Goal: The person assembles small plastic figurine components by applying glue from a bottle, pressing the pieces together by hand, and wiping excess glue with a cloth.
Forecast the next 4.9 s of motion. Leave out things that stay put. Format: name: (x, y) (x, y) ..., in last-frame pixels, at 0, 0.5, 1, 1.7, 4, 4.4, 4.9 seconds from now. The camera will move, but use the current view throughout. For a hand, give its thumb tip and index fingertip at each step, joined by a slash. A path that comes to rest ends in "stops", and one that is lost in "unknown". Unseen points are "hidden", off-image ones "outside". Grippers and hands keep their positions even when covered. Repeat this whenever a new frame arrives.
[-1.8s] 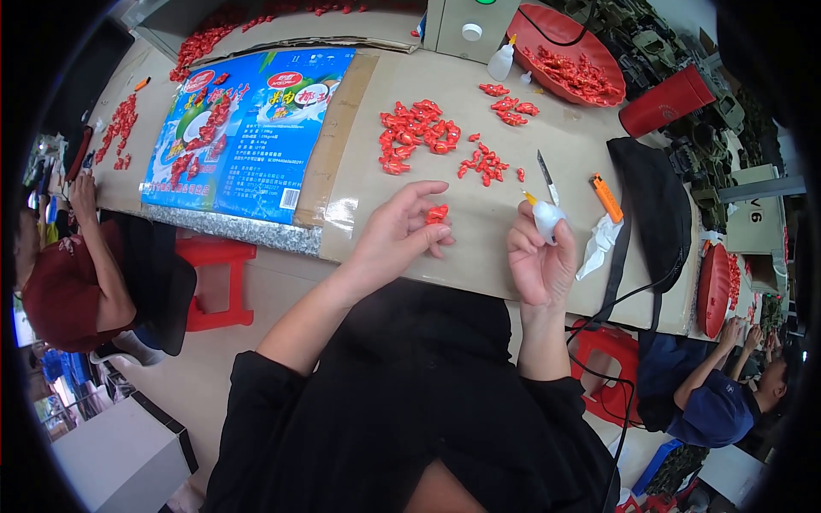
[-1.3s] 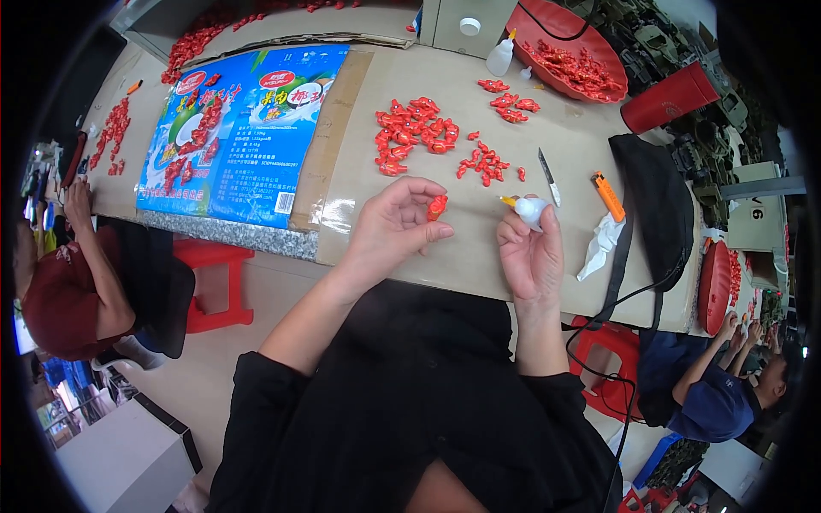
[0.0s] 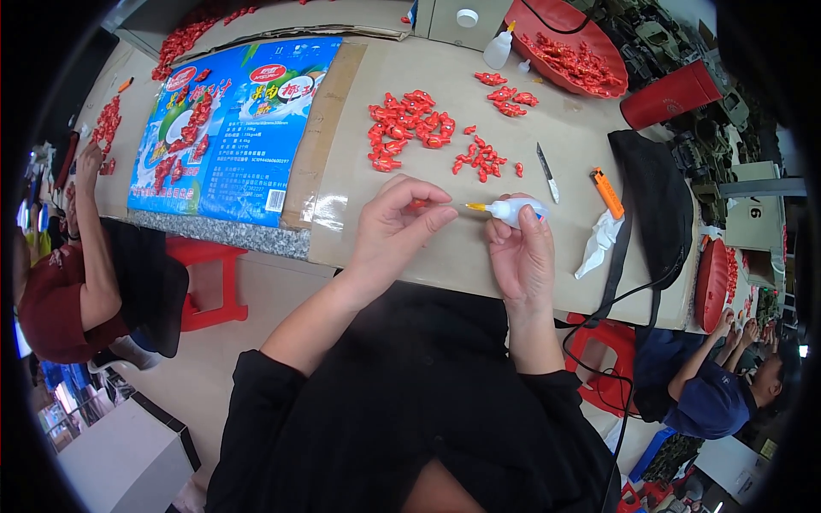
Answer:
red plastic figurine body: (418, 203) hidden hidden (440, 206) stops
left hand: (450, 215)/(450, 200) (430, 200)/(427, 191) (432, 200)/(435, 186) (447, 226)/(441, 197) stops
right hand: (533, 211)/(516, 198) (537, 209)/(519, 198) (538, 208)/(520, 197) (535, 218)/(524, 201) (507, 228)/(517, 213) (508, 228)/(517, 213) unknown

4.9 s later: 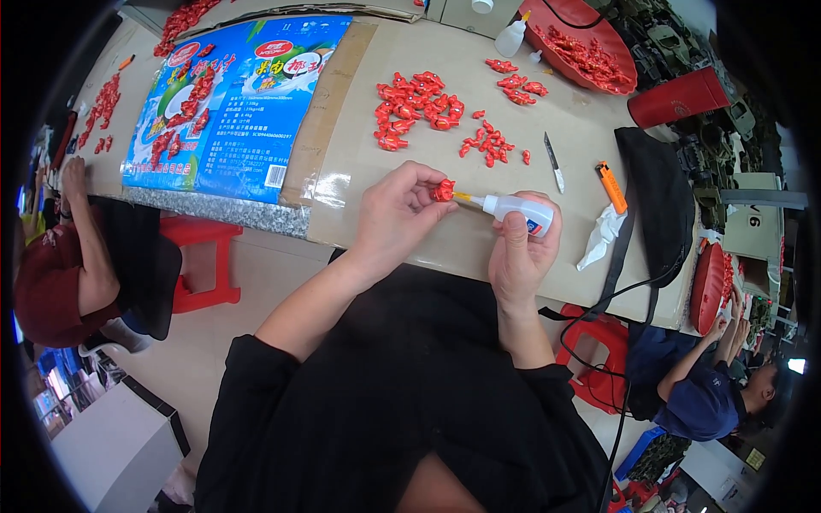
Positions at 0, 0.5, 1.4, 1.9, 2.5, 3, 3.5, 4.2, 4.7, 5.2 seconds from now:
white glue bottle with yellow nozzle: (518, 213) (517, 213) (518, 210) (521, 215) (521, 216) (521, 217) (522, 219) (536, 198) (540, 205) (538, 212)
left hand: (454, 205)/(442, 183) (454, 206)/(441, 184) (452, 205)/(446, 182) (456, 205)/(440, 184) (455, 205)/(438, 183) (454, 205)/(437, 185) (453, 205)/(437, 184) (450, 207)/(460, 178) (441, 202)/(457, 194) (439, 196)/(457, 196)

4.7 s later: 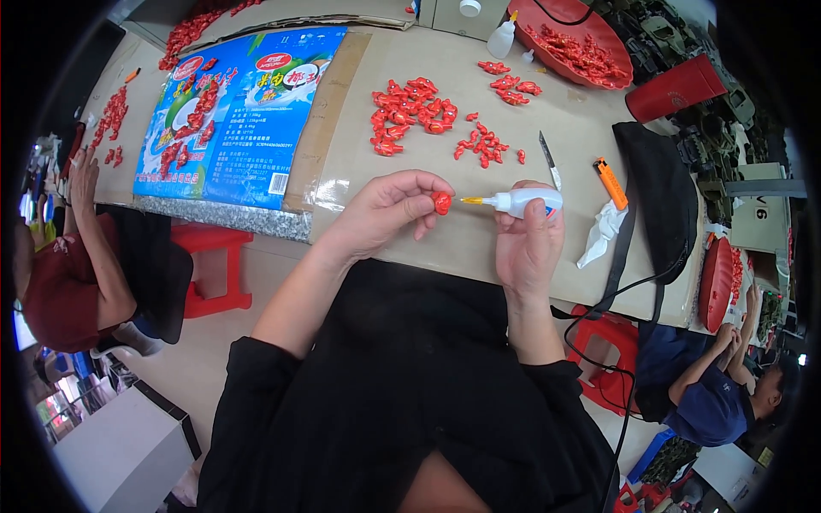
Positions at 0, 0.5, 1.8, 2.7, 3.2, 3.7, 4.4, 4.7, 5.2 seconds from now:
white glue bottle with yellow nozzle: (529, 201) (526, 208) (560, 201) (553, 200) stops
small red plastic figurine part: hidden hidden hidden (476, 185) (476, 195) (457, 213) (452, 217) stops
left hand: (435, 204)/(451, 195) (432, 198)/(452, 198) (433, 205)/(433, 188) (428, 212)/(430, 194) (430, 211)/(434, 197) (434, 216)/(438, 201) (434, 221)/(441, 206) (434, 217)/(444, 203) (436, 216)/(446, 200)
right hand: (541, 199)/(529, 190) (526, 213)/(529, 196) (556, 204)/(576, 194) (489, 182)/(484, 177) (489, 200)/(484, 190) (467, 216)/(466, 210) (462, 220)/(461, 215) stops

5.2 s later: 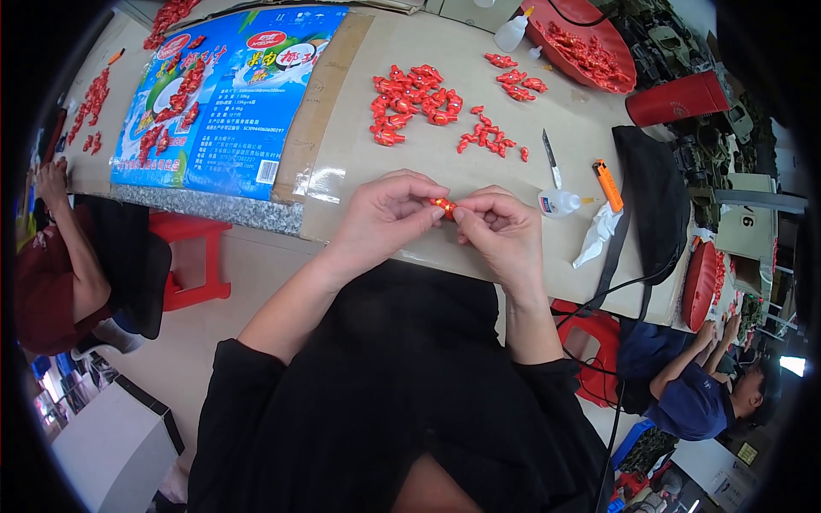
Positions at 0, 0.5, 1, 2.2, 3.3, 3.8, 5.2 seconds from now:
right hand: (460, 214)/(459, 209) (456, 210)/(454, 207) (455, 207)/(453, 204) (453, 205)/(453, 205) (455, 205)/(455, 204) (457, 213)/(461, 195) (469, 205)/(469, 195)

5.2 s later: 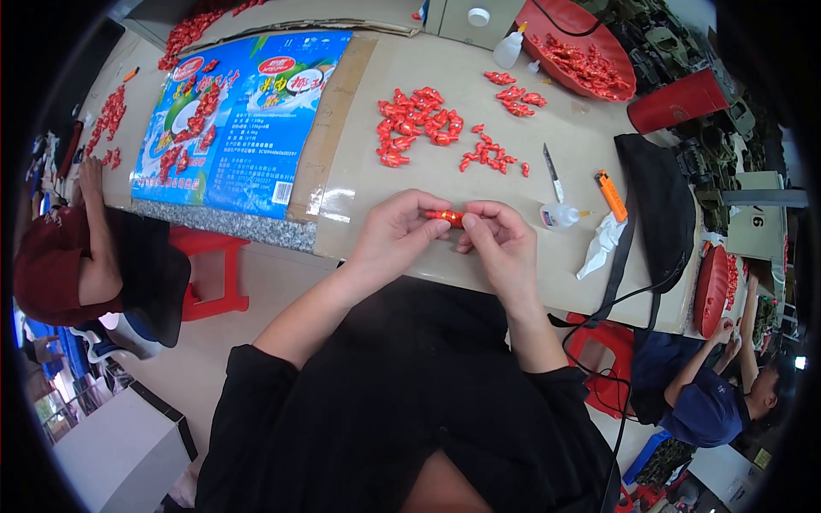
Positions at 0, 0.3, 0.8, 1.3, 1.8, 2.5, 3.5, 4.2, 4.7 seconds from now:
white glue bottle with yellow nozzle: (559, 215) (559, 215) (559, 215) (559, 215) (559, 215) (559, 215) (559, 215) (564, 217) (511, 219)
red plastic figurine body: (444, 217) (495, 112) (470, 102) (470, 102) (470, 102) (470, 102) (498, 73) stops
bunch of red plastic figurine pieces: (191, 127) (191, 127) (189, 128) (236, 102) (378, 113) (380, 104) stops
red plastic figurine piece: (210, 65) (210, 65) (210, 65) (210, 65) (210, 65) (337, 73) hidden hidden hidden
red plastic figurine body: hidden hidden hidden hidden hidden hidden (387, 177) (431, 196) (466, 213)
left hand: (447, 224)/(453, 216) (490, 126)/(495, 109) (213, 128)/(196, 121) (260, 80)/(249, 69) (390, 73)/(387, 51) (327, 78)/(334, 65) (490, 77)/(490, 64) (388, 184)/(384, 172) (451, 218)/(465, 206)
right hand: (470, 222)/(470, 212) (500, 247)/(498, 234) (496, 244)/(495, 236) (458, 246)/(455, 239) (448, 228)/(445, 222) (446, 225)/(443, 220) (584, 243)/(590, 233) (550, 212)/(568, 199) (526, 213)/(517, 185)

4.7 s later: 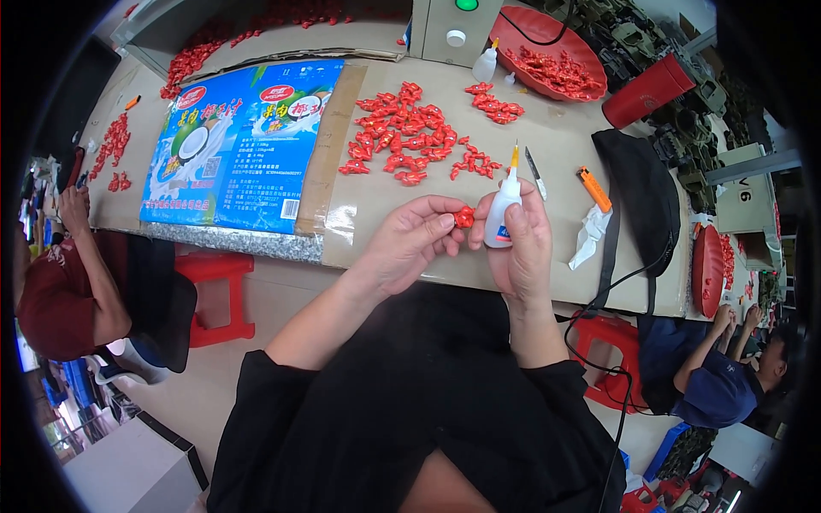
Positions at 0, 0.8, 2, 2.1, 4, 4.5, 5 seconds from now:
white glue bottle with yellow nozzle: (503, 212) (525, 202) (495, 232) stops
red plastic figurine body: (463, 218) (439, 200) (435, 208) stops
left hand: (450, 221)/(461, 210) (450, 211)/(435, 191) (447, 219)/(427, 204) (447, 219)/(427, 204) (442, 219)/(433, 196) stops
right hand: (516, 208)/(506, 185) (537, 203)/(532, 190) (483, 241)/(505, 222) (483, 241)/(506, 222) (493, 233)/(506, 219) stops

